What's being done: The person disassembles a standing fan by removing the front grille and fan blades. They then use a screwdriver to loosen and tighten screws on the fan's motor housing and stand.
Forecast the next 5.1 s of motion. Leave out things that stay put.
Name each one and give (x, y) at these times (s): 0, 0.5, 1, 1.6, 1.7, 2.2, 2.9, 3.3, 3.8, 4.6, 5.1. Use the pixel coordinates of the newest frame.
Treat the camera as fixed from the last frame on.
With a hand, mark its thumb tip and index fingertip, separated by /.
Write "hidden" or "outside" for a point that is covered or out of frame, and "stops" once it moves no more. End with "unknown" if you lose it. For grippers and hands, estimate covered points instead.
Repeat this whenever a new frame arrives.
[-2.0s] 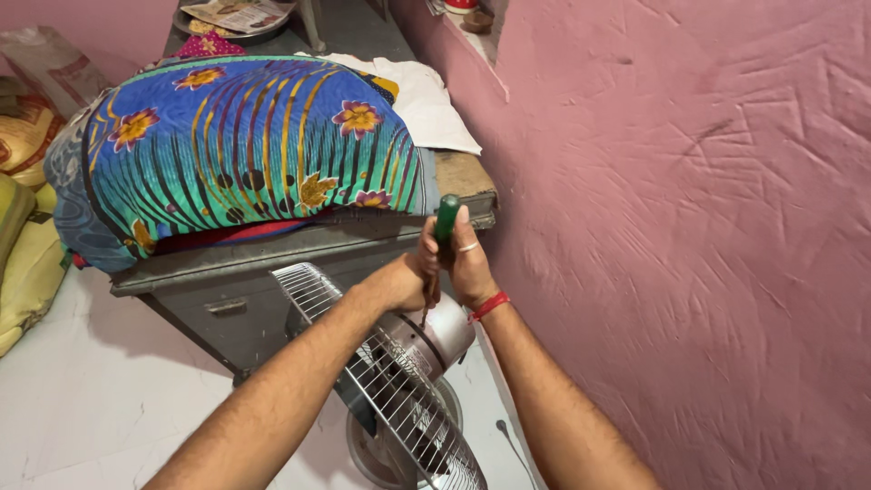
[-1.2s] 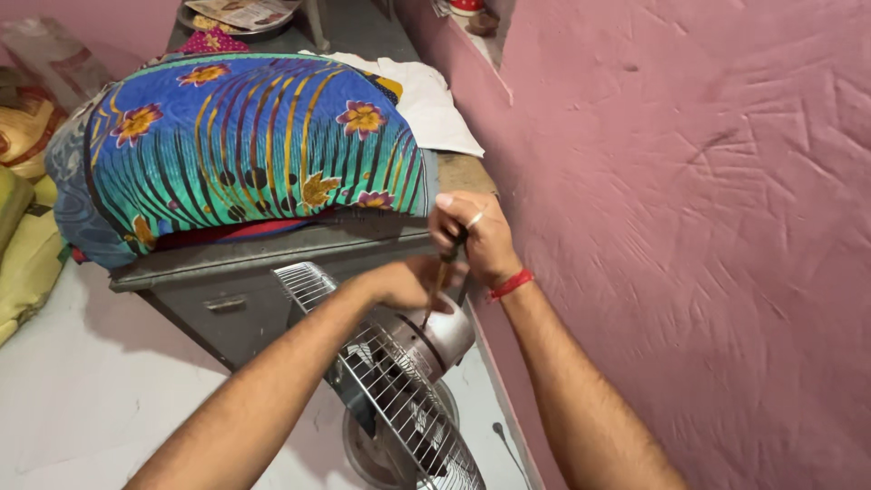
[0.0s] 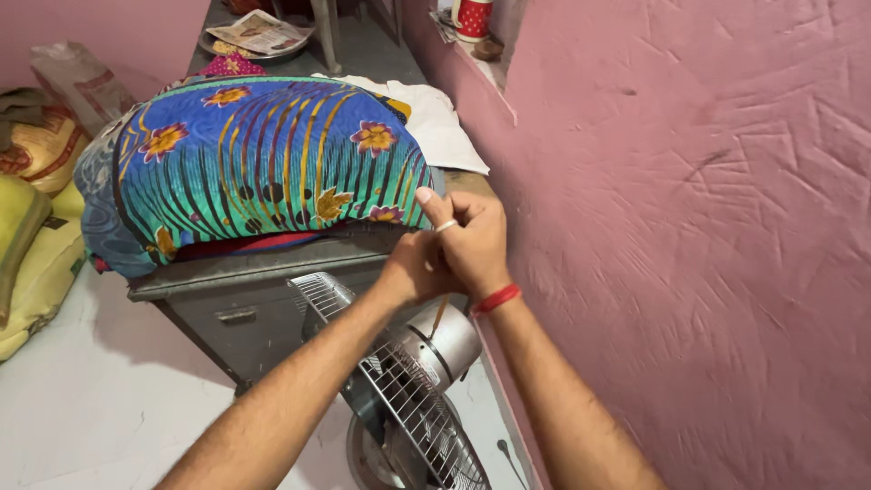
green-handled screwdriver with yellow shaft: (445, 297) (443, 276) (446, 283) (440, 269) (444, 268) (442, 273) (450, 271) (446, 270) (443, 270) (448, 271) (452, 274)
left hand: (464, 282)/(449, 257) (443, 275)/(460, 259) (464, 274)/(477, 229) (465, 262)/(469, 239) (449, 257)/(461, 241) (456, 261)/(460, 240) (464, 249)/(476, 230) (458, 249)/(458, 226) (461, 234)/(469, 218) (461, 232)/(471, 222) (465, 244)/(454, 224)
right hand: (426, 195)/(446, 235) (415, 193)/(416, 209) (446, 179)/(448, 210) (440, 215)/(441, 190) (454, 214)/(453, 180) (442, 211)/(456, 199) (453, 212)/(450, 185) (442, 206)/(448, 196) (454, 210)/(454, 187) (458, 212)/(462, 187) (452, 218)/(459, 201)

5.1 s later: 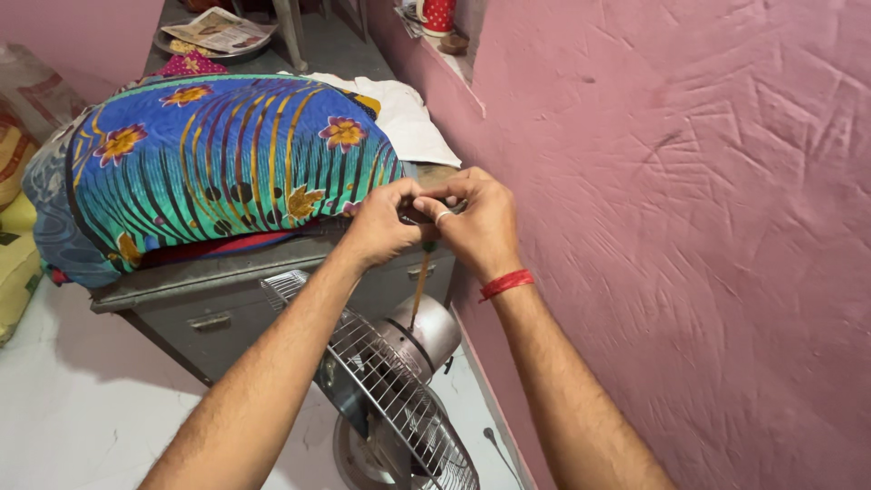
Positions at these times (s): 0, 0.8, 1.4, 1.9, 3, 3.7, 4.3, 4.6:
green-handled screwdriver with yellow shaft: (426, 261) (424, 261) (473, 229) (477, 226) (530, 285) outside outside outside
small metal screw: (410, 331) (410, 331) (410, 331) hidden hidden hidden outside outside
left hand: (437, 231)/(424, 212) (442, 226)/(441, 214) (400, 305)/(407, 292) (398, 320)/(405, 308) (399, 238)/(391, 238) (275, 374)/(280, 360) outside outside
right hand: (422, 204)/(428, 188) (436, 212)/(429, 185) (492, 171)/(502, 160) (488, 169)/(501, 154) (551, 169)/(540, 169) (295, 350)/(283, 356) outside outside

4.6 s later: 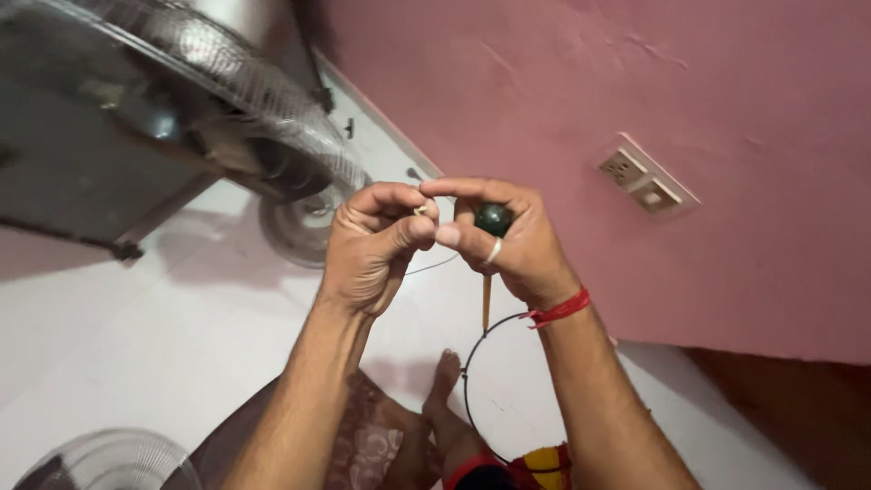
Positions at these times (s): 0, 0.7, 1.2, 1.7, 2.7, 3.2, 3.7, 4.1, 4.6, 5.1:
green-handled screwdriver with yellow shaft: (487, 276) (519, 247) (482, 255) (469, 250) (448, 178) (461, 216) (458, 193) (468, 182) (420, 172) (367, 183)
small metal screw: (421, 211) (486, 228) hidden hidden hidden hidden hidden hidden hidden hidden
silver standing fan: (225, 109) (225, 109) (225, 109) (225, 109) (225, 109) (283, 131) (243, 119) (284, 145) (302, 164) (302, 164)
left hand: (419, 221)/(415, 202) (480, 231)/(479, 222) (458, 263)/(459, 258) (463, 255)/(463, 254) (423, 180)/(414, 173) (394, 178)/(373, 143) (347, 229)/(335, 195) (359, 226)/(348, 196) (343, 128)/(350, 127) (342, 142)/(349, 130)
right hand: (443, 231)/(428, 190) (494, 235)/(491, 222) (472, 257)/(476, 254) (468, 256)/(465, 251) (435, 182)/(438, 165) (438, 173)/(438, 160) (463, 159)/(463, 146) (494, 166)/(487, 170) (500, 193)/(470, 206) (393, 220)/(380, 188)

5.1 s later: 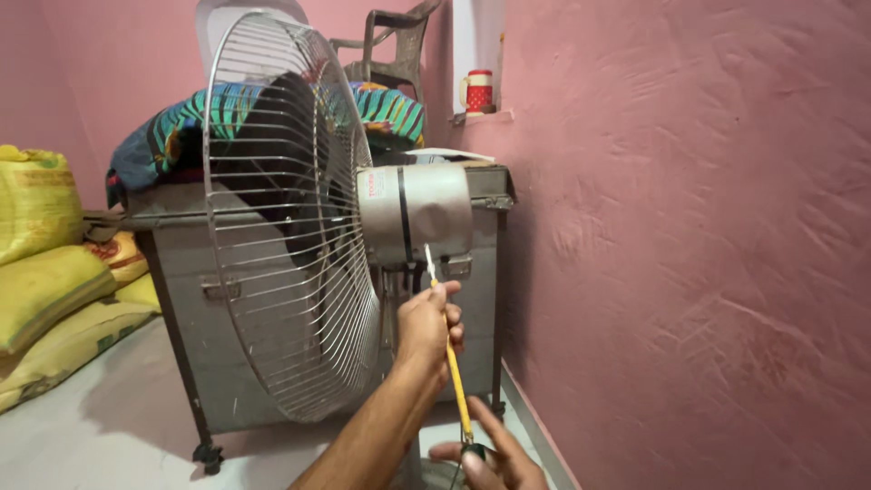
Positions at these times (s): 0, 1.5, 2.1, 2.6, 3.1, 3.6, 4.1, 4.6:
green-handled screwdriver with yellow shaft: (453, 370) (431, 376) (430, 371) (428, 373) (430, 370) (439, 371) (443, 361) (445, 358)
left hand: (438, 288)/(458, 289) (417, 255)/(425, 246) (417, 264)/(422, 250) (417, 266)/(427, 258) (419, 262)/(427, 254) (429, 259)/(432, 261) (446, 274)/(450, 274) (446, 275)/(452, 278)
right hand: (471, 464)/(477, 406) (432, 434)/(432, 401) (431, 438)/(430, 404) (429, 437)/(426, 404) (430, 433)/(427, 401) (450, 426)/(437, 408) (448, 414)/(441, 397) (447, 417)/(441, 399)

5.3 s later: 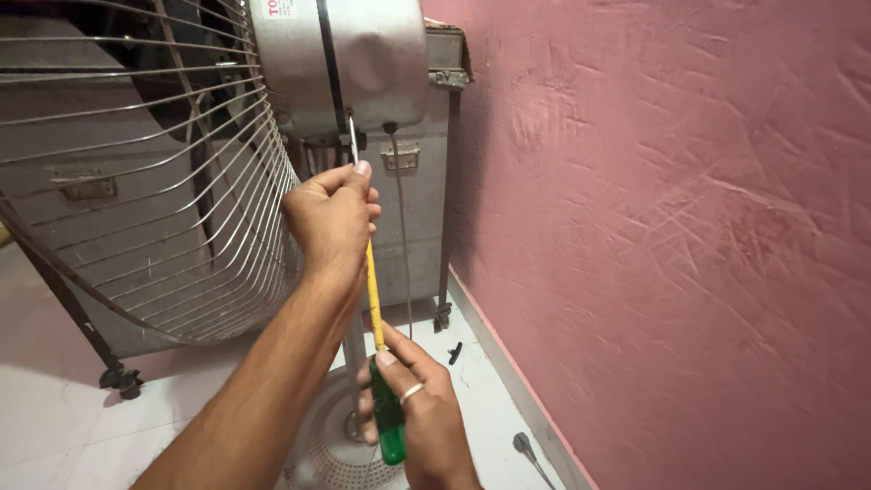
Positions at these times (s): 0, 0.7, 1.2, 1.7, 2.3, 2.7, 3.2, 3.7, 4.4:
green-handled screwdriver with yellow shaft: (373, 293) (373, 298) (370, 316) (366, 304) (367, 311) (362, 311) (367, 308) (376, 307) (386, 307)
left hand: (363, 166)/(371, 172) (364, 168)/(376, 172) (436, 62)/(379, 5) (421, 35)/(346, 11) (418, 52)/outside (422, 62)/(348, 6) (429, 67)/(340, 29) (429, 63)/(352, 26) (424, 78)/(343, 41)
right hand: (381, 354)/(371, 321) (367, 377)/(376, 332) (358, 398)/(381, 359) (371, 399)/(382, 352) (367, 401)/(390, 352) (367, 403)/(365, 365) (398, 398)/(363, 379) unknown

